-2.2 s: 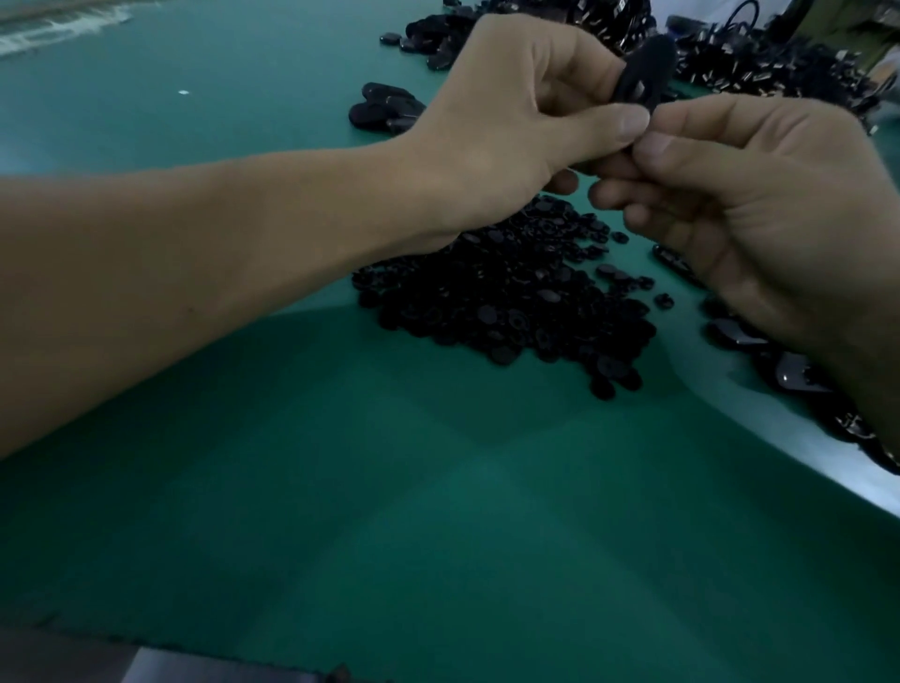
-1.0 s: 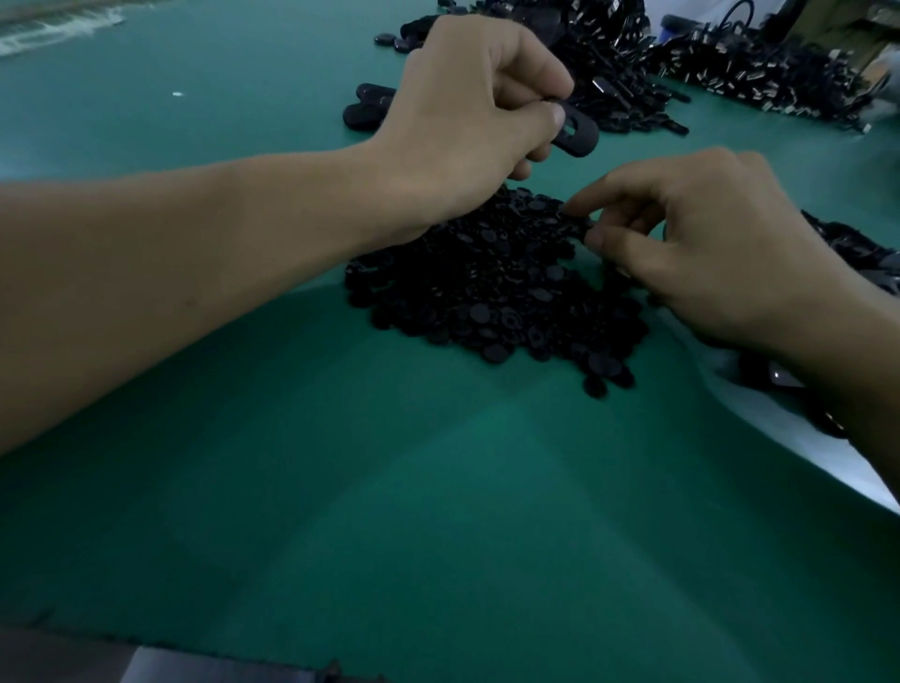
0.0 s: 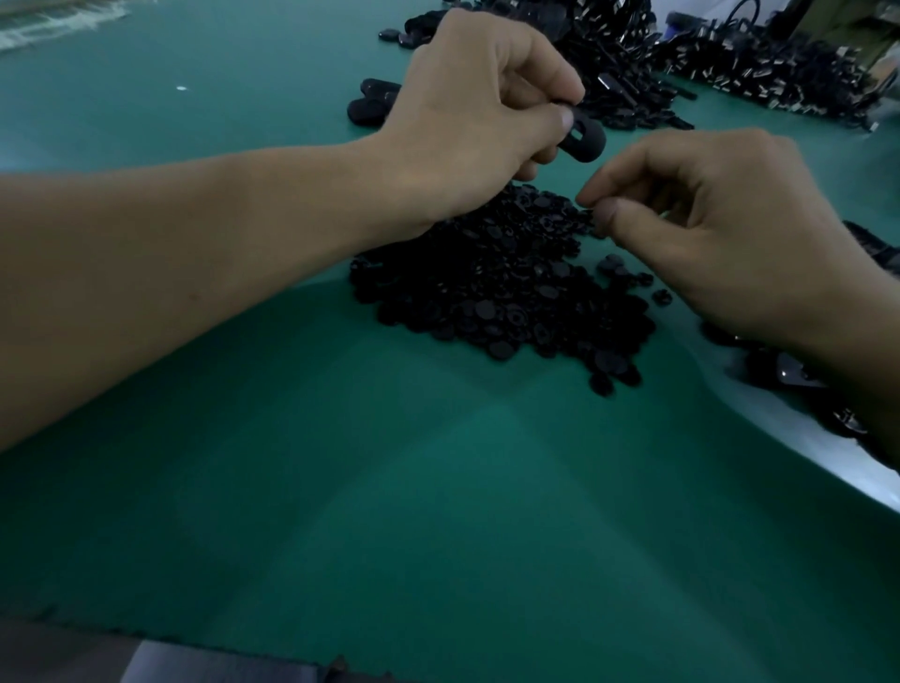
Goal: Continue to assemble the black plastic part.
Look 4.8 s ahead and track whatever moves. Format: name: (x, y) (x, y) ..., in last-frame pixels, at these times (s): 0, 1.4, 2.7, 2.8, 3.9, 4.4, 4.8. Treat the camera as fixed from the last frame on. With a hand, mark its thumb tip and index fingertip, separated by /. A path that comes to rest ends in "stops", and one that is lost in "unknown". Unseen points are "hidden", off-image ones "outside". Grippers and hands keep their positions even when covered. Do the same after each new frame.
black oval plastic shell: (578, 132) (617, 156) (645, 122) (643, 120) (632, 117) (631, 146) (620, 147)
small black plastic button: (591, 208) (627, 141) hidden hidden hidden hidden hidden
left hand: (561, 112)/(568, 99) (595, 141)/(598, 124) (642, 116)/(645, 85) (631, 107)/(629, 85) (611, 142)/(622, 113) (621, 150)/(626, 136) (613, 145)/(608, 134)
right hand: (597, 207)/(573, 206) (641, 146)/(635, 130) (640, 217)/(705, 213) (640, 150)/(709, 139) (645, 121)/(663, 106) (643, 140)/(660, 131) (642, 138)/(643, 129)

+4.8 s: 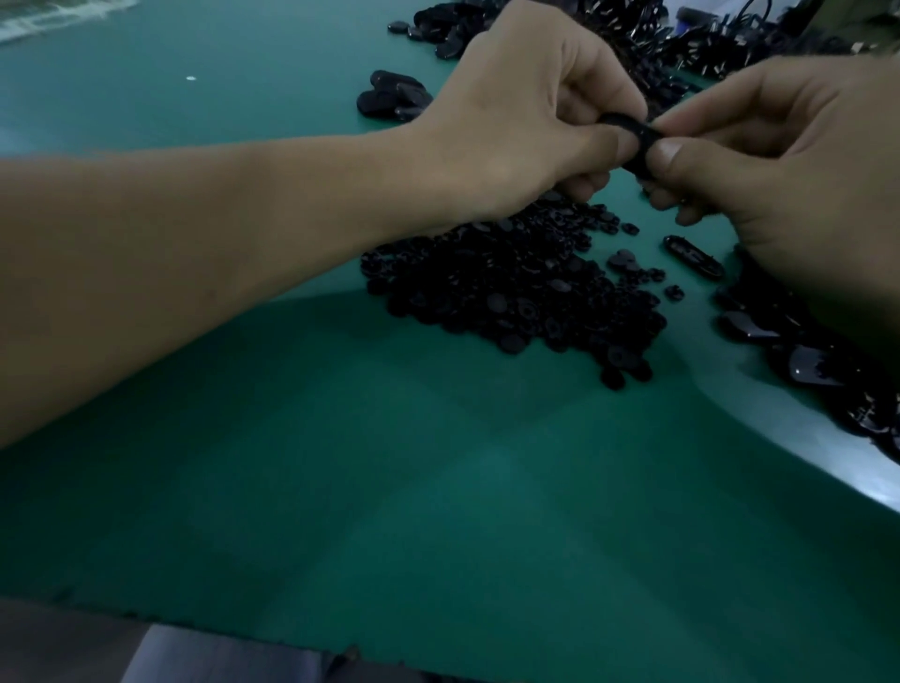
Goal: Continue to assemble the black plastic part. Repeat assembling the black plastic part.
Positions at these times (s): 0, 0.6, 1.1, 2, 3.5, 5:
black oval plastic shell: (633, 139) (431, 112) (427, 115) hidden hidden hidden
black oval plastic shell: hidden hidden hidden (736, 233) (643, 120) (599, 138)
left hand: (626, 138)/(620, 127) (434, 82)/(427, 70) (428, 84)/(421, 77) (502, 87)/(519, 94) (616, 117)/(624, 94) (580, 124)/(588, 112)
right hand: (656, 131)/(657, 121) (707, 230)/(698, 235) (751, 221)/(744, 233) (721, 229)/(725, 210) (655, 135)/(661, 117) (644, 152)/(619, 150)

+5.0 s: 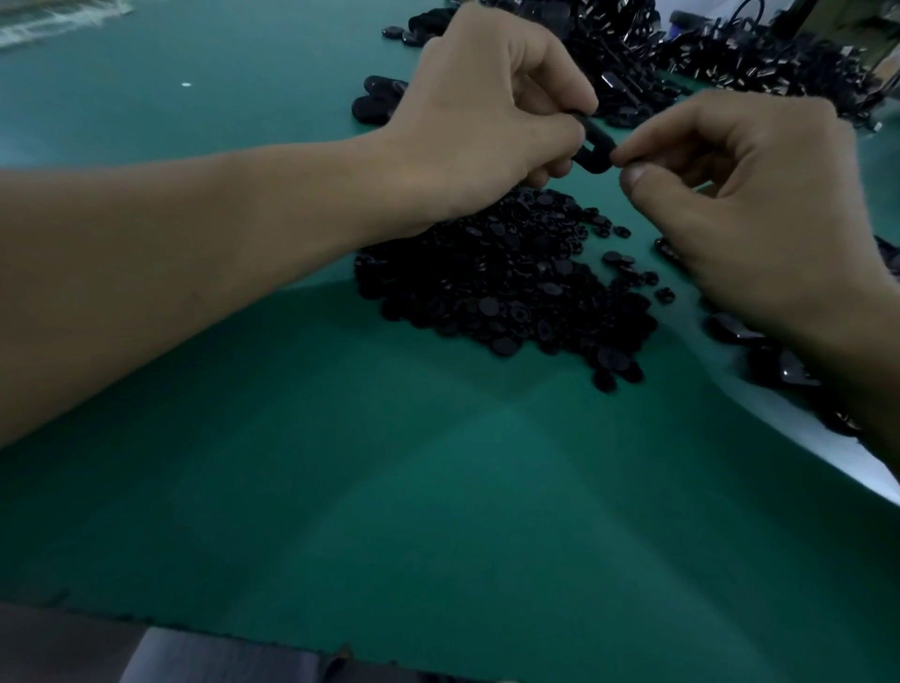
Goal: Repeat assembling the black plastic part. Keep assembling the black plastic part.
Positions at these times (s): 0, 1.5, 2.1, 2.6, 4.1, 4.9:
black oval plastic shell: (589, 142) (614, 151) (594, 147) (602, 156) (439, 105) (424, 109)
black oval plastic shell: (671, 253) (671, 253) (671, 253) (671, 253) (671, 253) (692, 233)
left hand: (570, 128)/(577, 116) (601, 155)/(612, 125) (597, 158)/(595, 114) (593, 172)/(596, 145) (440, 84)/(443, 74) (429, 95)/(424, 89)
right hand: (632, 156)/(608, 154) (627, 162)/(689, 143) (611, 157)/(616, 131) (612, 162)/(616, 150) (705, 223)/(716, 258) (705, 222)/(682, 232)

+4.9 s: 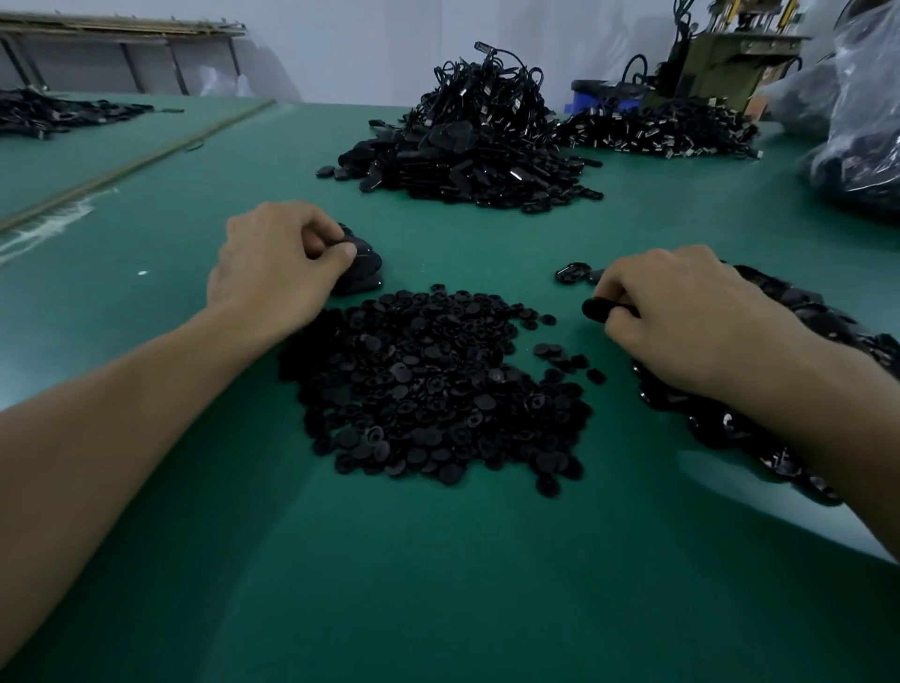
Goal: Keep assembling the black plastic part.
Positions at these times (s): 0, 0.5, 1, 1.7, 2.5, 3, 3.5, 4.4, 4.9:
black oval plastic shell: (605, 310) (525, 284) (513, 285) (477, 278) (492, 283) (501, 276) (496, 272) (507, 274) (513, 273)
small black plastic button: hidden hidden hidden hidden (529, 282) (531, 265) (531, 264) (518, 266) hidden
left hand: (353, 240)/(348, 237) (509, 268)/(508, 254) (498, 284)/(505, 261) (466, 266)/(479, 253) (487, 272)/(494, 255) (489, 284)/(489, 263) (488, 282)/(488, 258) (508, 287)/(513, 259) (505, 288)/(523, 263)
right hand: (612, 299)/(599, 308) (530, 292)/(515, 258) (527, 289)/(534, 277) (524, 349)/(535, 353) (529, 284)/(519, 287) (522, 268)/(530, 264) (537, 263)/(525, 262) (524, 265)/(522, 263) (523, 274)/(545, 268)

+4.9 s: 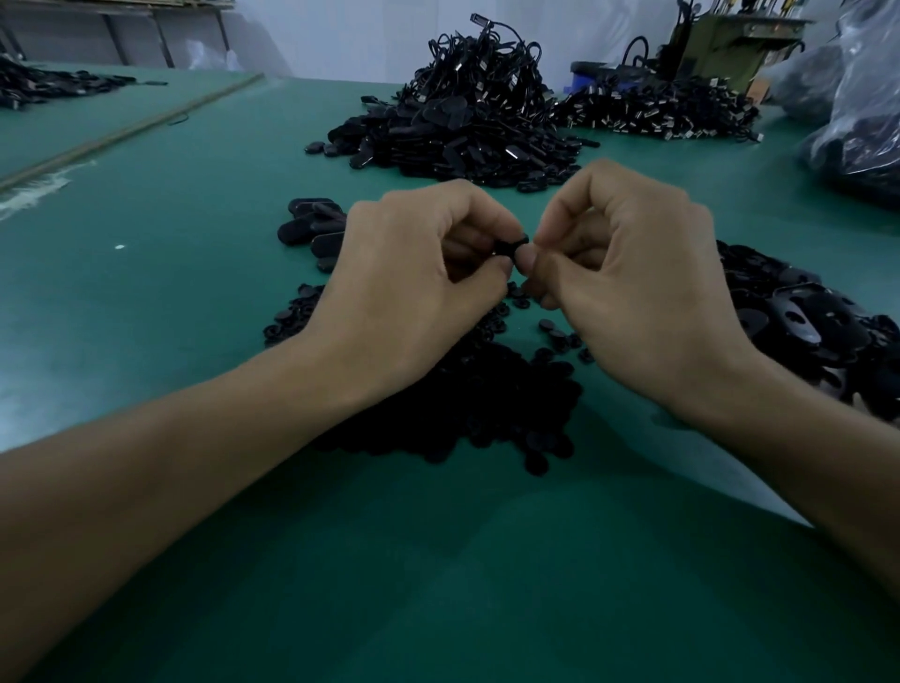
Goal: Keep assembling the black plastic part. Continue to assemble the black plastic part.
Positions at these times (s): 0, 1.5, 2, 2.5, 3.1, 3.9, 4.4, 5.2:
black oval plastic shell: (509, 248) (504, 256) (506, 257) (382, 192) (336, 224) hidden hidden hidden
black oval plastic shell: hidden hidden hidden hidden (609, 288) (507, 255) (509, 259) (464, 238)
left hand: (500, 264)/(519, 237) (504, 264)/(506, 238) (506, 266)/(506, 238) (370, 190)/(383, 162) (343, 223)/(334, 209) (498, 252)/(504, 241) (489, 246)/(490, 231) (453, 232)/(462, 209)
right hand: (519, 249)/(542, 241) (515, 261)/(520, 250) (515, 262)/(525, 257) (577, 270)/(556, 245) (624, 278)/(602, 273) (519, 262)/(520, 224) (530, 252)/(520, 248) (500, 333)/(515, 339)

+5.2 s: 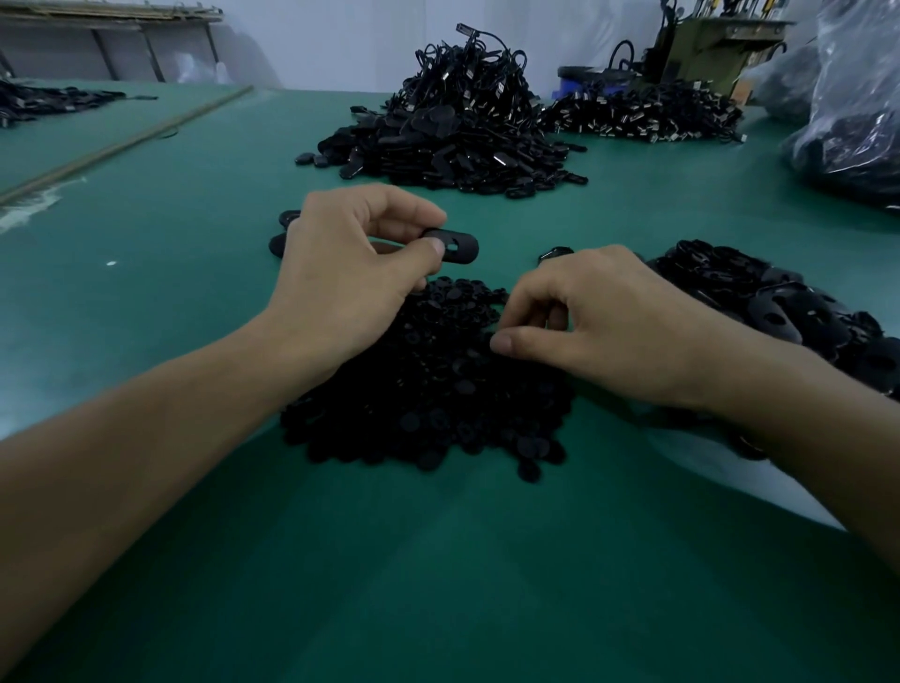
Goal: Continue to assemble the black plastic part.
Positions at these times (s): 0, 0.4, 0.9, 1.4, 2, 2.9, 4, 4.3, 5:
black oval plastic shell: (449, 246) (450, 251) (462, 261) (476, 263) (489, 258) (489, 243) (489, 252) (487, 261) (419, 231)
small black plastic button: hidden hidden (499, 293) (510, 252) (499, 248) hidden hidden hidden hidden
left hand: (438, 241)/(445, 218) (440, 245)/(447, 226) (457, 257)/(462, 238) (472, 259)/(473, 235) (490, 254)/(497, 228) (496, 246)/(497, 223) (489, 261)/(486, 231) (491, 266)/(489, 238) (420, 232)/(416, 212)
right hand: (487, 339)/(502, 344) (486, 324)/(506, 334) (499, 297)/(479, 291) (507, 261)/(507, 240) (507, 248)/(496, 240) (517, 261)/(554, 268) (501, 256)/(500, 244) (500, 260)/(504, 259) (565, 244)/(535, 230)

